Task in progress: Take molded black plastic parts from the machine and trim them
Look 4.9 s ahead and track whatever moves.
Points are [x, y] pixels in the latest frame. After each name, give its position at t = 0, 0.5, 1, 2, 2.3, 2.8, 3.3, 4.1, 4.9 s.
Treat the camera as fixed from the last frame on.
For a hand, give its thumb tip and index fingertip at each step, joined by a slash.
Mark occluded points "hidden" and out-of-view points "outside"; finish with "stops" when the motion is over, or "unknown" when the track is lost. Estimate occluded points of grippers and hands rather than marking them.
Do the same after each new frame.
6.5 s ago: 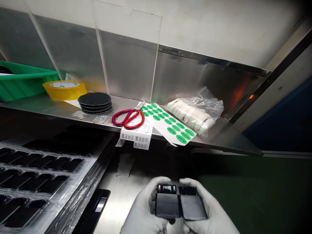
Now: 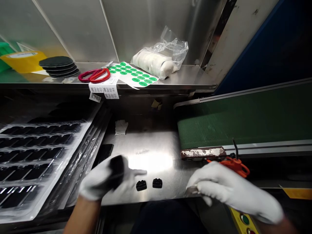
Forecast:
black molded plastic part: [116, 170] [175, 193] outside hidden hidden hidden hidden hidden hidden
black molded plastic part: [141, 186] [141, 186] [141, 186] [141, 186] [141, 186] [141, 186] [142, 187] [125, 218] [130, 208]
black molded plastic part: [157, 183] [157, 183] [157, 183] [157, 183] [157, 183] [157, 183] [157, 186] [145, 213] [149, 206]
metal tweezers: [192, 190] [181, 179] stops
left hand: [147, 171]/[130, 179] [180, 183]/[182, 190] unknown
right hand: [188, 184]/[187, 197] [187, 199]/[176, 182] outside outside outside unknown

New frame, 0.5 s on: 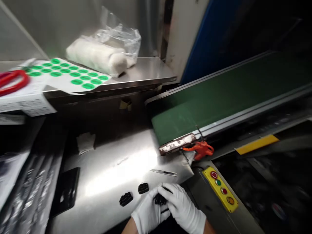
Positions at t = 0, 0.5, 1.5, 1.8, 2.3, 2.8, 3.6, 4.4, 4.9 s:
black molded plastic part: [160, 199] [298, 188] hidden hidden hidden hidden hidden hidden hidden
black molded plastic part: [126, 199] [126, 199] [126, 199] [126, 199] [126, 199] [128, 205] outside outside outside
black molded plastic part: [143, 189] [143, 189] [143, 189] [143, 189] [143, 189] [145, 194] outside outside outside
right hand: [173, 199]/[159, 187] [290, 189]/[289, 179] [290, 159]/[281, 165] [298, 168]/[287, 173] unknown

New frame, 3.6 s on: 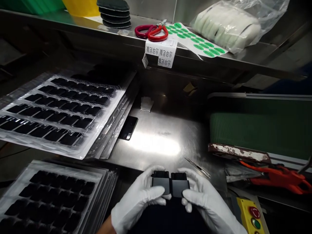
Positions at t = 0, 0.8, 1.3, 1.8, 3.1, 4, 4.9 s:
black molded plastic part: [160, 183] [167, 176] [123, 191] hidden hidden hidden hidden
black molded plastic part: [180, 185] [187, 180] [161, 183] [150, 188] [173, 193] [170, 206] [171, 193]
left hand: [168, 187]/[165, 171] [177, 181]/[169, 161] [129, 188]/[127, 182] [123, 169]/[123, 169] [175, 194]/[175, 181] [172, 195]/[167, 200] [185, 201]/[176, 174]
right hand: [181, 192]/[179, 172] [190, 189]/[187, 167] [159, 187]/[160, 169] [145, 194]/[151, 176] [169, 203]/[173, 178] [178, 203]/[186, 188] unknown

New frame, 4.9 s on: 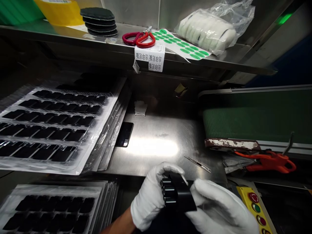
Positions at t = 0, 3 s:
black molded plastic part: [177, 193] [198, 187]
left hand: [192, 198]/[180, 174] [195, 215]/[203, 177]

